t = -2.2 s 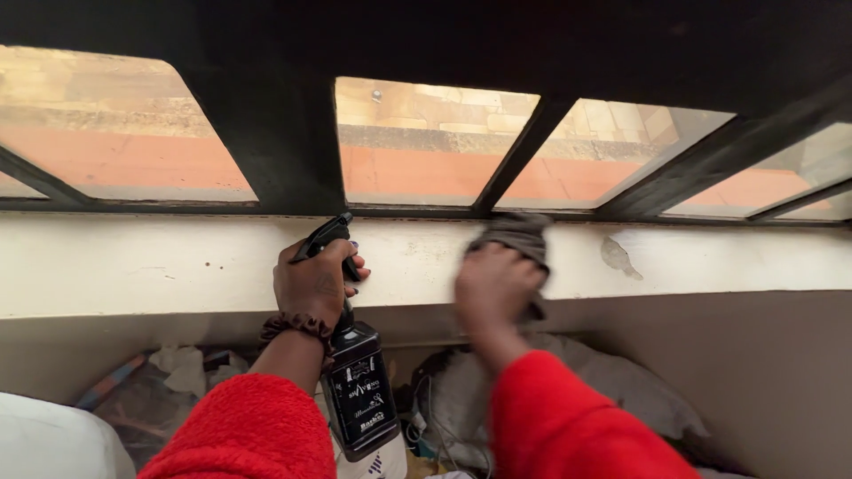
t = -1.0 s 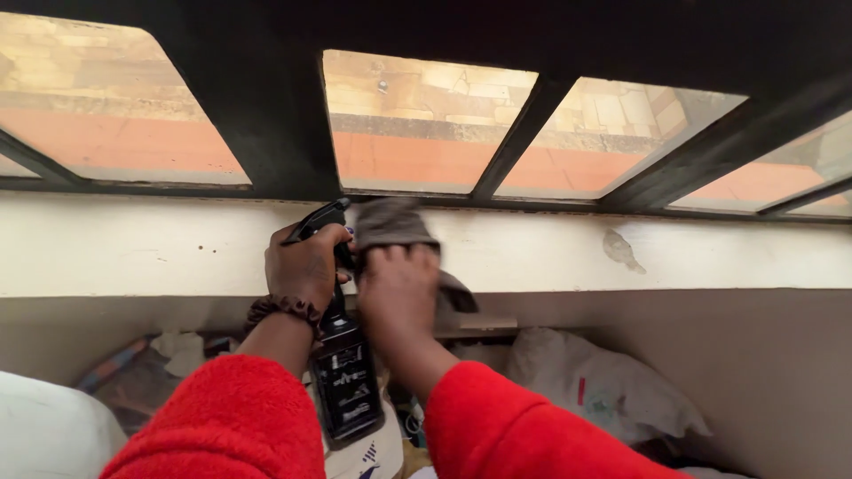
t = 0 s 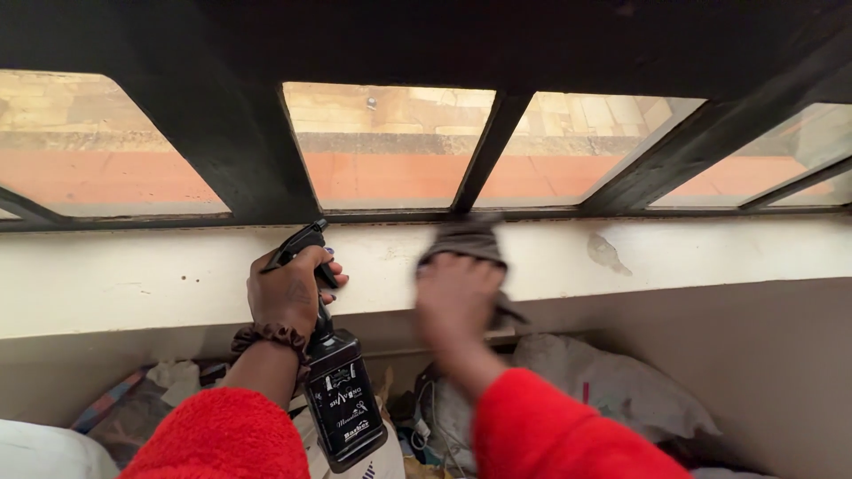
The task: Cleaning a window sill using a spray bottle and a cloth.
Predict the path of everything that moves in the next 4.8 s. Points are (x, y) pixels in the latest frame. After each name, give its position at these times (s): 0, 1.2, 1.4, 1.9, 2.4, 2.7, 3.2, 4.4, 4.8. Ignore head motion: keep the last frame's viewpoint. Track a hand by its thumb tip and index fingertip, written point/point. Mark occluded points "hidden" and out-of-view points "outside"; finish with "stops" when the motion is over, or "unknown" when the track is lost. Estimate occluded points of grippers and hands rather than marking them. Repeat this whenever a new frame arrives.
black spray bottle: (335, 369) (337, 367) (343, 363) (424, 368) (552, 349) (558, 346) (563, 347) (573, 347) (576, 346)
dark grey cloth: (469, 253) (380, 262) (424, 272) (691, 246) (600, 257) (686, 267) (736, 249) (738, 251) (613, 257)
left hand: (325, 248)/(331, 254) (315, 245)/(314, 253) (315, 250)/(319, 256) (404, 257)/(408, 264) (558, 245)/(557, 253) (567, 244)/(567, 253) (574, 256)/(575, 265) stops
right hand: (428, 267)/(448, 270) (373, 298)/(366, 280) (433, 335)/(420, 300) (664, 260)/(671, 260) (584, 278)/(589, 277) (676, 292)/(679, 287) (701, 242)/(716, 248) (700, 240)/(723, 249) (600, 286)/(611, 279)

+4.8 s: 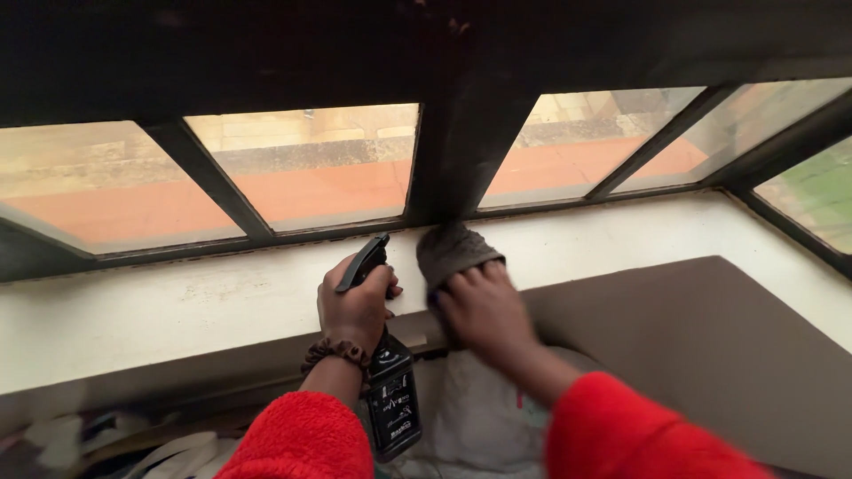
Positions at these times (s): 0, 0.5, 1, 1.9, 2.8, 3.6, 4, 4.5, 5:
black spray bottle: (389, 367) (384, 365) (388, 368) (391, 374) (539, 340) (561, 330) (571, 330) (589, 326) (595, 321)
dark grey cloth: (458, 261) (674, 227) (472, 255) (526, 247) (705, 230) (691, 226) (775, 269) (705, 228) outside
left hand: (383, 267)/(391, 275) (383, 267)/(391, 275) (385, 269)/(393, 276) (392, 271)/(398, 278) (570, 250)/(567, 258) (577, 239)/(573, 249) (585, 241)/(583, 253) (602, 237)/(601, 245) (603, 236)/(604, 246)
right hand: (443, 294)/(459, 284) (642, 214)/(673, 215) (431, 263)/(459, 260) (491, 252)/(514, 251) (671, 224)/(694, 225) (671, 246)/(685, 250) (741, 257)/(765, 266) (681, 241)/(694, 239) (818, 315)/(844, 329)

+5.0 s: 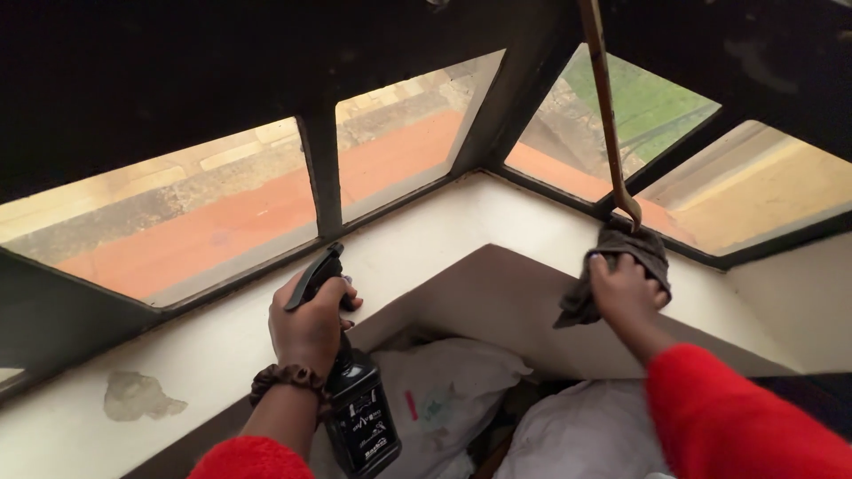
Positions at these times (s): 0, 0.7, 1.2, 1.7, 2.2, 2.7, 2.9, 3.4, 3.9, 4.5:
black spray bottle: (353, 383) (394, 366) (401, 359) (405, 358) (406, 357) (401, 353) (402, 352) (409, 360) (414, 357) (409, 343)
dark grey cloth: (626, 262) (528, 224) (720, 302) (578, 242) (714, 300) (569, 246) (496, 215) (698, 302) (711, 297) (686, 284)
left hand: (339, 279)/(349, 285) (379, 259)/(382, 260) (383, 254)/(388, 259) (385, 253)/(387, 258) (387, 253)/(387, 256) (382, 253)/(385, 257) (379, 252)/(383, 255) (384, 255)/(385, 260) (385, 257)/(390, 263) (386, 247)/(388, 256)
right hand: (594, 258)/(619, 259) (506, 244)/(519, 234) (687, 300)/(705, 296) (553, 242)/(578, 242) (685, 309)/(700, 309) (535, 250)/(550, 247) (481, 240)/(490, 237) (680, 313)/(692, 305) (697, 307)/(703, 301) (655, 305)/(658, 295)

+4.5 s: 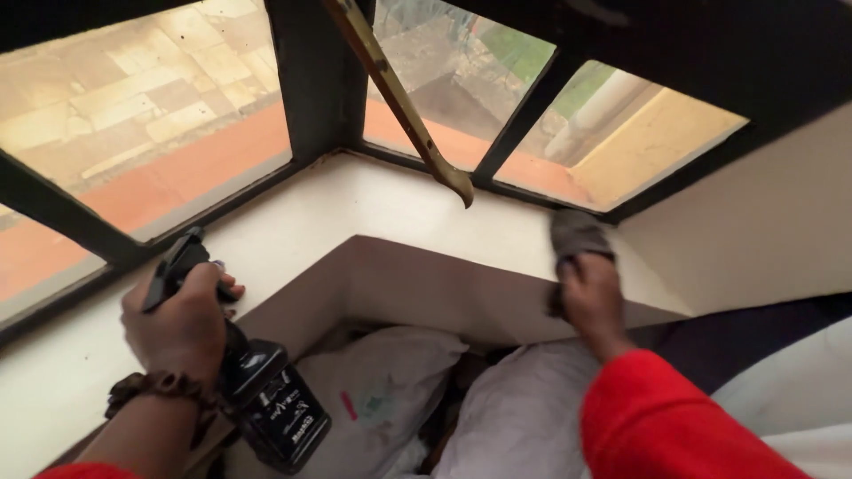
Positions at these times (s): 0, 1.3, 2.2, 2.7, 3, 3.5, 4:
black spray bottle: (258, 374) (347, 323) (347, 329) (344, 327) (346, 327) (344, 327) (354, 329)
dark grey cloth: (580, 249) (525, 239) (633, 277) (643, 285) (607, 259) (461, 223) (642, 287)
left hand: (210, 265)/(220, 273) (354, 213)/(357, 221) (359, 217)/(358, 226) (355, 216)/(355, 223) (356, 215)/(356, 223) (356, 213)/(354, 221) (362, 216)/(362, 223)
right hand: (554, 275)/(557, 263) (504, 260)/(507, 244) (633, 300)/(638, 284) (625, 290)/(627, 281) (598, 281)/(599, 272) (461, 254)/(458, 232) (639, 308)/(643, 301)

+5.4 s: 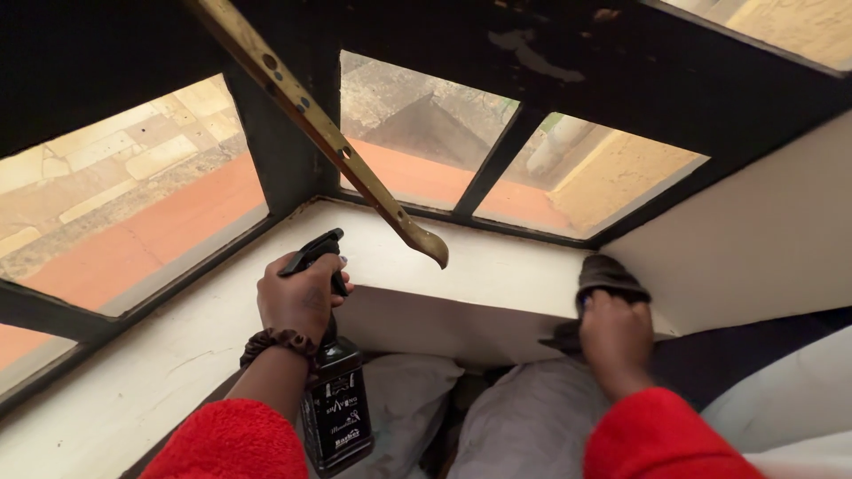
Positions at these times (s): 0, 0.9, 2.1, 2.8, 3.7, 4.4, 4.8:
black spray bottle: (333, 373) (334, 370) (335, 373) (335, 373) (337, 376) outside outside
dark grey cloth: (608, 290) (614, 284) (612, 286) (393, 249) (424, 253) (401, 243) (267, 297)
left hand: (337, 258)/(338, 264) (337, 254)/(337, 260) (338, 255)/(339, 264) (336, 252)/(333, 267) (335, 255)/(339, 263) (184, 371)/(201, 370) (168, 381)/(186, 380)
right hand: (587, 301)/(594, 309) (597, 309)/(604, 308) (589, 306)/(593, 301) (384, 282)/(378, 270) (391, 275)/(395, 266) (350, 257)/(373, 247) (249, 344)/(268, 325)

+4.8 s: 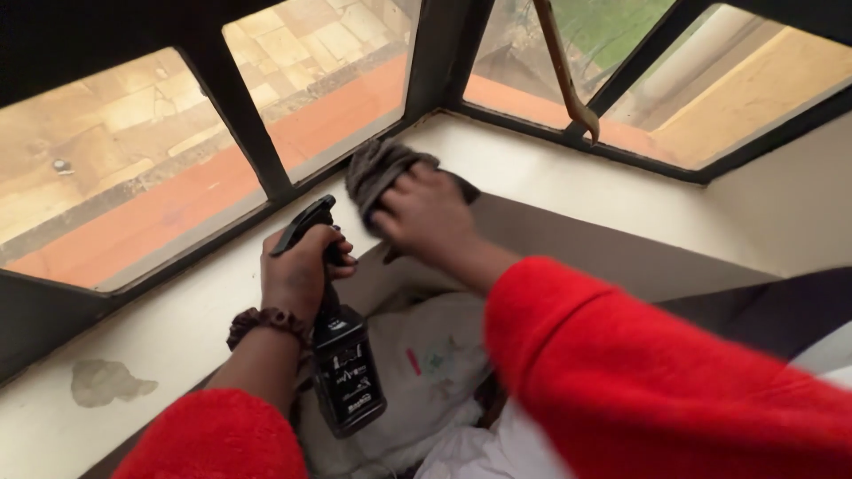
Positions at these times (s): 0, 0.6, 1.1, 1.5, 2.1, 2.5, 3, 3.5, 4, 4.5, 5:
black spray bottle: (339, 339) (334, 324) (337, 322) (338, 318) (300, 367) (220, 424) outside outside outside stops
dark grey cloth: (395, 182) (424, 150) (440, 137) (401, 157) (383, 176) (314, 230) (333, 200) (307, 242) (223, 285) (381, 188) (206, 307)
left hand: (330, 230)/(339, 235) (329, 221)/(336, 228) (332, 221)/(342, 226) (331, 222)/(342, 229) (275, 244)/(285, 250) (173, 304)/(189, 310) (90, 350)/(113, 350) (108, 355)/(126, 350) (97, 359)/(118, 357) (91, 365)/(118, 364) (88, 361)/(116, 357)
right hand: (380, 219)/(393, 208) (400, 179)/(405, 180) (411, 164)/(431, 160) (377, 188)/(393, 183) (340, 208)/(367, 190) (275, 270)/(292, 260) (321, 231)/(338, 214) (262, 270)/(280, 260) (219, 332)/(231, 284) (349, 203)/(382, 187) (192, 357)/(193, 333)

